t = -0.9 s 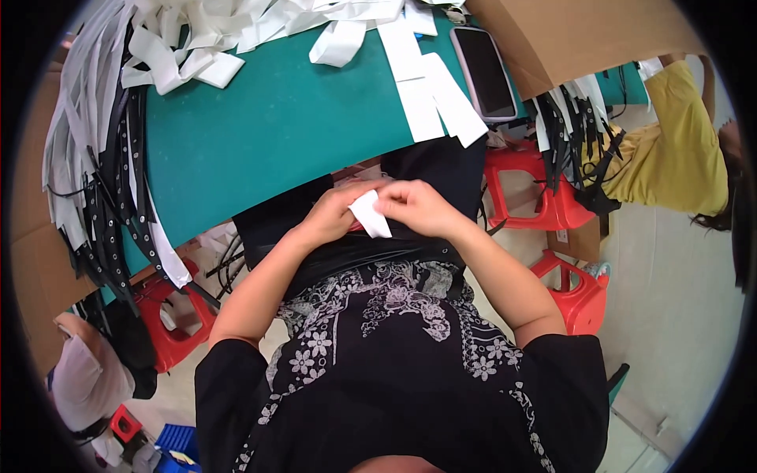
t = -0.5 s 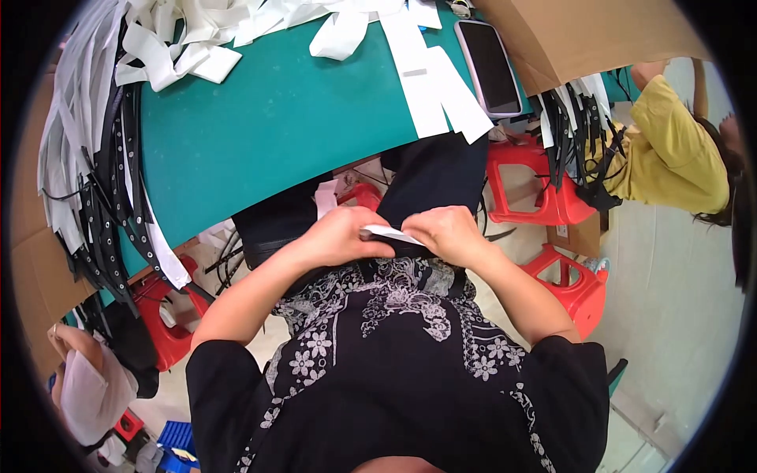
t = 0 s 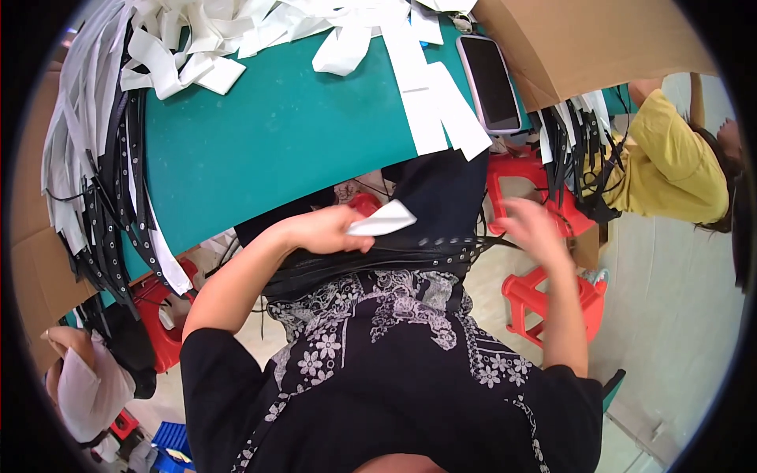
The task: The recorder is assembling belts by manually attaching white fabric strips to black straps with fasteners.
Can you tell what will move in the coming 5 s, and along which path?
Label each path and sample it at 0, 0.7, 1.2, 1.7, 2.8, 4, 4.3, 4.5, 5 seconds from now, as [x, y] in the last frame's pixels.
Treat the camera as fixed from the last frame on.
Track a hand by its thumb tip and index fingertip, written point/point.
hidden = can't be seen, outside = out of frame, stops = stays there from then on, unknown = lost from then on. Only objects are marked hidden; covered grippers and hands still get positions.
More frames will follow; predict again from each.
white fabric sleeve: [382, 220] [385, 188] [397, 213] [388, 223] [375, 230] [353, 218] [412, 215] [429, 209] [444, 174]
black belt with eyelets: hidden [431, 240] [441, 215] [426, 222] [398, 223] [440, 191] [478, 202] [456, 181] [496, 189]
left hand: [369, 248]/[364, 248] [380, 197]/[385, 201] [398, 227]/[402, 217] [392, 241]/[385, 224] [372, 237]/[369, 228] [372, 191]/[375, 189] [416, 202]/[423, 196] [439, 182]/[446, 180] [427, 155]/[437, 156]
right hand: [507, 224]/[504, 204] [446, 237]/[444, 221] [416, 221]/[415, 206] [395, 231]/[404, 223] [400, 236]/[424, 219] [480, 194]/[481, 201] [525, 208]/[542, 197] [456, 198]/[476, 192] [571, 146]/[597, 136]

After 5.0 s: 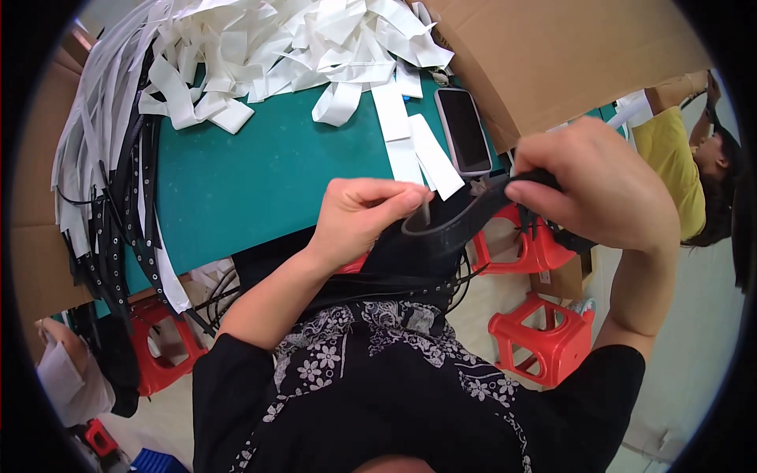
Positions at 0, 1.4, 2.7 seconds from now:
white fabric sleeve: [423, 213] [356, 199] [68, 99]
black belt with eyelets: [464, 222] [440, 110] [68, 99]
left hand: [410, 198]/[418, 199] [370, 130]/[383, 126] [60, 116]/[74, 131]
right hand: [521, 183]/[542, 173] [507, 102]/[526, 95] unknown

